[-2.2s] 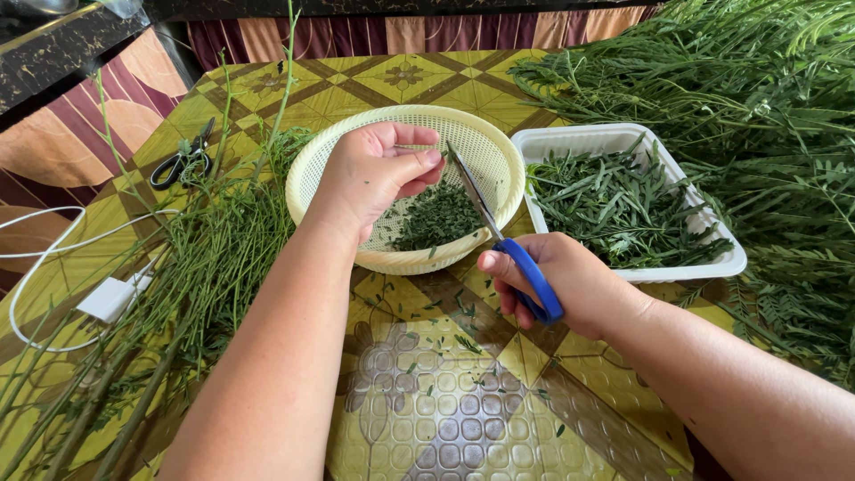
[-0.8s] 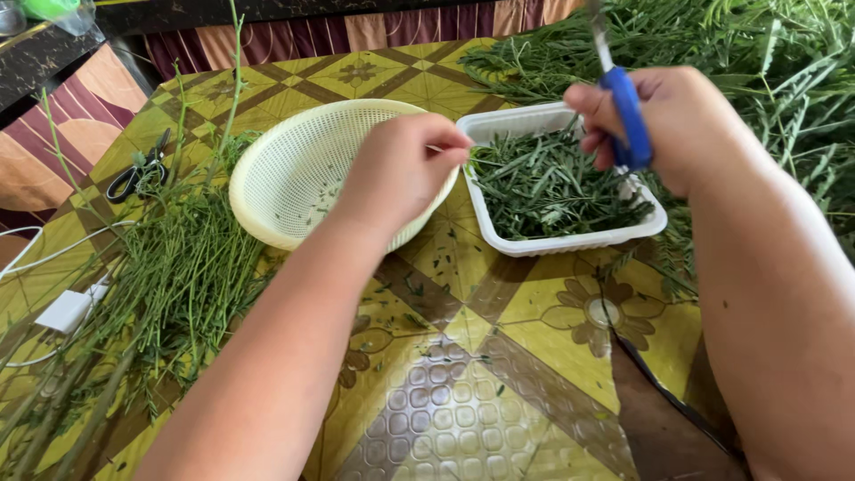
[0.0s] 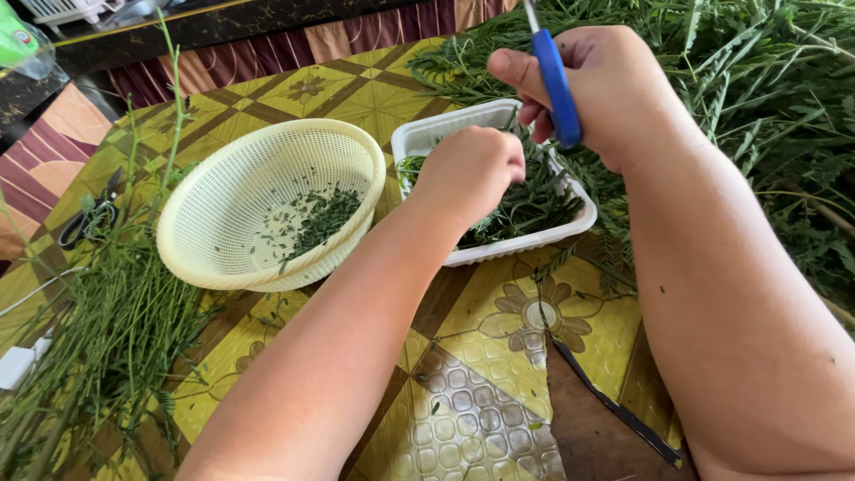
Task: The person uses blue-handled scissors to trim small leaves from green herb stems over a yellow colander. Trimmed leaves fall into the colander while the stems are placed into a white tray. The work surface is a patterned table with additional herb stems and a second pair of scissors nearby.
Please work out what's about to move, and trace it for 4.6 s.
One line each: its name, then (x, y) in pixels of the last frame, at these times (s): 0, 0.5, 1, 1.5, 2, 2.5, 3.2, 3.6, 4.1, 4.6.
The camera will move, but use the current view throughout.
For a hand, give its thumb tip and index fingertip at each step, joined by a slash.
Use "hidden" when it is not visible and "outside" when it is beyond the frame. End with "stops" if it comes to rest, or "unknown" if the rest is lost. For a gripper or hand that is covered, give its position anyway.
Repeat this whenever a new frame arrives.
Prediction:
blue-handled scissors: (541, 40) (543, 33) (533, 38) (559, 20) (569, 16) (524, 46) (386, 64) (408, 46) (390, 69) (384, 74)
small bunch of green herb sprigs: hidden hidden (504, 218) (508, 144) (468, 106) (411, 114) (331, 174) (329, 169) (329, 153) (333, 133)
left hand: (515, 174)/(514, 172) (540, 155)/(531, 144) (474, 215)/(512, 219) (511, 133)/(508, 125) (464, 51)/(486, 56) (408, 66)/(411, 105) (323, 135)/(338, 156) (325, 140)/(349, 144) (333, 136)/(353, 137) (329, 123)/(350, 128)
right hand: (495, 62)/(525, 100) (495, 56)/(526, 95) (488, 61)/(523, 100) (509, 41)/(534, 76) (519, 33)/(542, 74) (477, 74)/(512, 108) (354, 125)/(369, 106) (369, 88)/(383, 83) (351, 112)/(364, 105) (347, 115)/(361, 109)

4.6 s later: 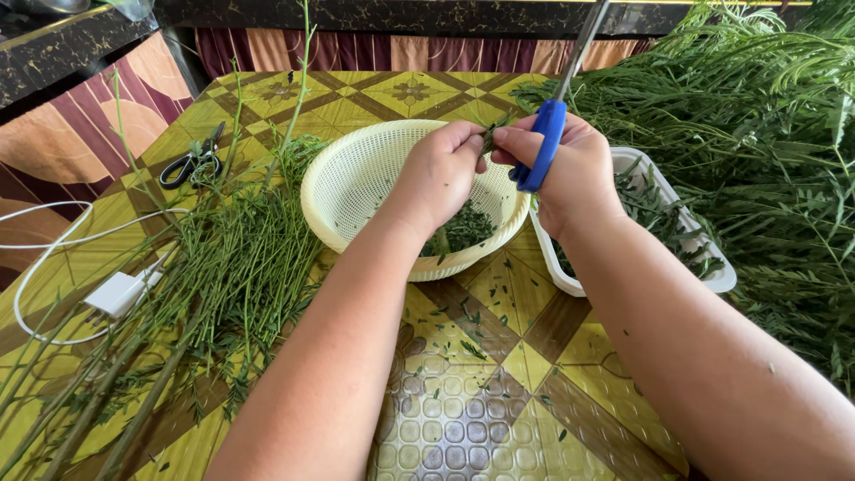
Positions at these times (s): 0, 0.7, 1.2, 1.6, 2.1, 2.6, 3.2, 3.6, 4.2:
blue-handled scissors: (556, 103) (562, 131) (561, 104) (555, 109) (552, 166) (520, 214) (515, 226) stops
small bunch of green herb sprigs: (481, 144) (467, 138) (489, 151) (493, 154) (473, 139) (439, 137) (457, 150) (449, 138) (458, 148)
left hand: (480, 134)/(490, 143) (476, 145)/(451, 100) (490, 157)/(526, 75) (507, 151)/(483, 154) (471, 132)/(466, 144) (440, 140)/(437, 119) (454, 154)/(452, 151) (441, 138)/(443, 136) (456, 146)/(454, 147)
right hand: (507, 131)/(518, 128) (515, 171)/(529, 168) (515, 142)/(526, 137) (507, 145)/(518, 139) (522, 192)/(525, 210) (527, 218)/(515, 267) (503, 233)/(512, 274) stops

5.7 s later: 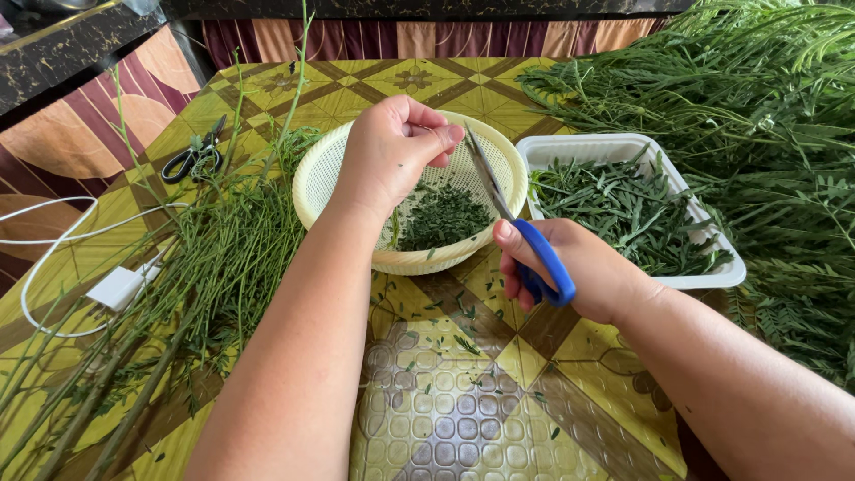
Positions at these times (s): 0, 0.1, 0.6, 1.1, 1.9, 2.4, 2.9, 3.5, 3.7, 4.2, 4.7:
left hand: (458, 130)/(446, 128) (460, 132)/(448, 134) (459, 134)/(457, 131) (457, 131)/(455, 132) (463, 140)/(463, 136) (453, 132)/(451, 126) (453, 132)/(451, 130) (455, 134)/(457, 130) (457, 134)/(459, 130) (457, 139)/(457, 137) (457, 134)/(451, 133)

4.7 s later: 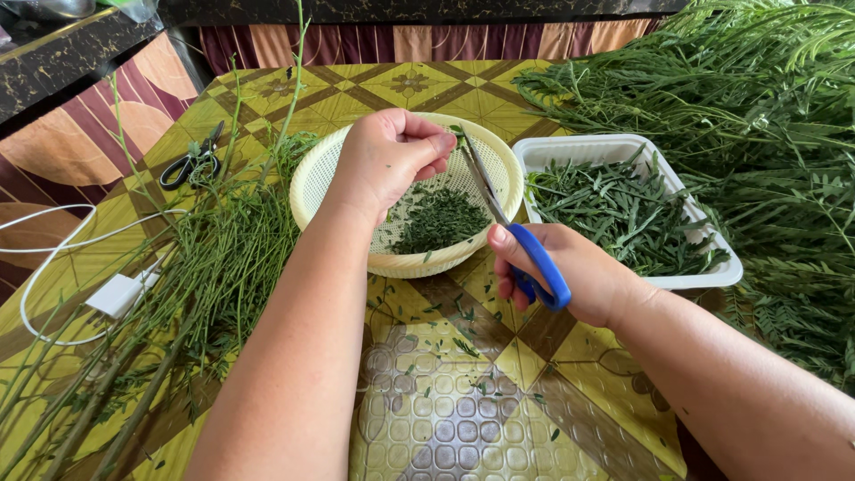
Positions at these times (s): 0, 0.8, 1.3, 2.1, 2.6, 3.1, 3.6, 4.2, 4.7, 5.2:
left hand: (453, 138)/(447, 136) (453, 135)/(445, 135) (459, 145)/(449, 147) (449, 141)/(445, 133) (447, 134)/(443, 127) (445, 135)/(439, 129) (447, 134)/(441, 130) (441, 125)/(436, 123) stops

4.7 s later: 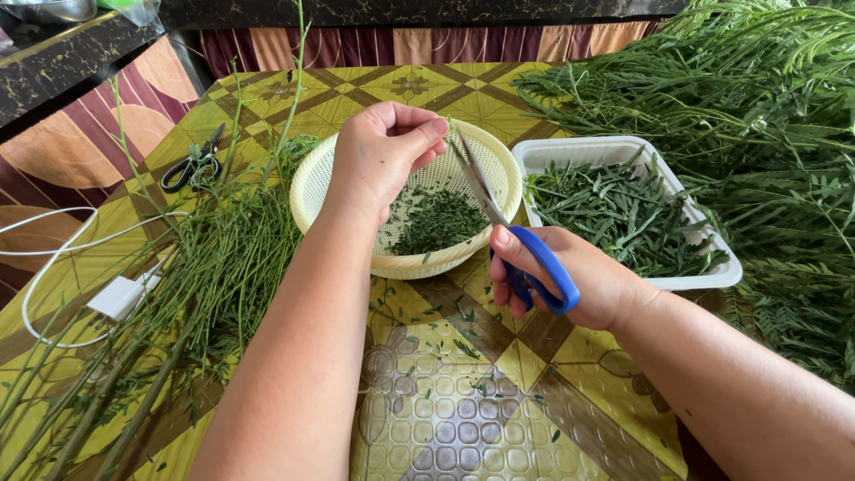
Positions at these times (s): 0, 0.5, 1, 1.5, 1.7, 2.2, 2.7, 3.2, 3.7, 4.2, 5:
small bunch of green herb sprigs: (446, 130) (445, 130) (450, 130) (457, 143) (454, 142) (451, 140) (453, 137) (456, 138) (452, 137) (453, 137) (457, 147)
left hand: (441, 125)/(436, 126) (442, 121)/(437, 124) (445, 126)/(444, 127) (450, 140)/(452, 132) (442, 140)/(445, 135) (445, 136)/(444, 129) (446, 134)/(443, 127) (447, 135)/(450, 124) (442, 134)/(439, 124) (443, 135)/(440, 124) (454, 142)/(450, 132)

